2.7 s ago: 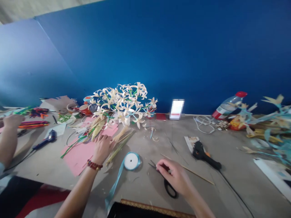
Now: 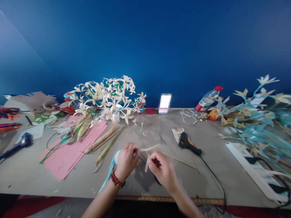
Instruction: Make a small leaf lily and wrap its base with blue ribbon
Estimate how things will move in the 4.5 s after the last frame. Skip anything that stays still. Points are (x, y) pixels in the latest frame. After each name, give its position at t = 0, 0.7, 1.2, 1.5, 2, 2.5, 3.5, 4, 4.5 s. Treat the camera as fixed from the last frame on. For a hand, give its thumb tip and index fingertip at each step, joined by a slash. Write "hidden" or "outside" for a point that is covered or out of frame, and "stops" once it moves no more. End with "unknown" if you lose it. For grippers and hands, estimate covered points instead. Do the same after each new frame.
narrow pale corn husk strip: (148, 161) (160, 147) (155, 146) (160, 151) (166, 149) (158, 148) (152, 148) (147, 158) (152, 156)
thin wooden stick: (174, 158) (174, 158) (174, 158) (174, 157) (148, 153) (146, 157) stops
wider pale corn husk piece: (142, 150) (107, 139) stops
left hand: (135, 151)/(138, 154) (139, 152)/(140, 150) (146, 156)/(144, 162) (142, 152)/(142, 156) (146, 154)/(146, 160) (146, 159)/(146, 164) (147, 158)/(146, 162) (147, 160)/(145, 166) (148, 161)/(146, 166)
right hand: (149, 159)/(151, 165) (157, 153)/(159, 159) (153, 157)/(153, 159) (170, 159)/(168, 155) (152, 159)/(151, 160) (148, 157)/(148, 168) (149, 158)/(149, 167) (149, 158)/(153, 172) (149, 161)/(147, 170)

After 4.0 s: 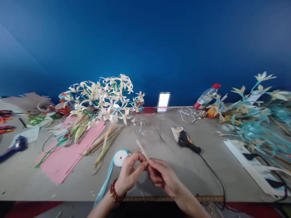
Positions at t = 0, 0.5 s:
right hand: (150, 159)/(154, 173) (149, 162)/(147, 171)

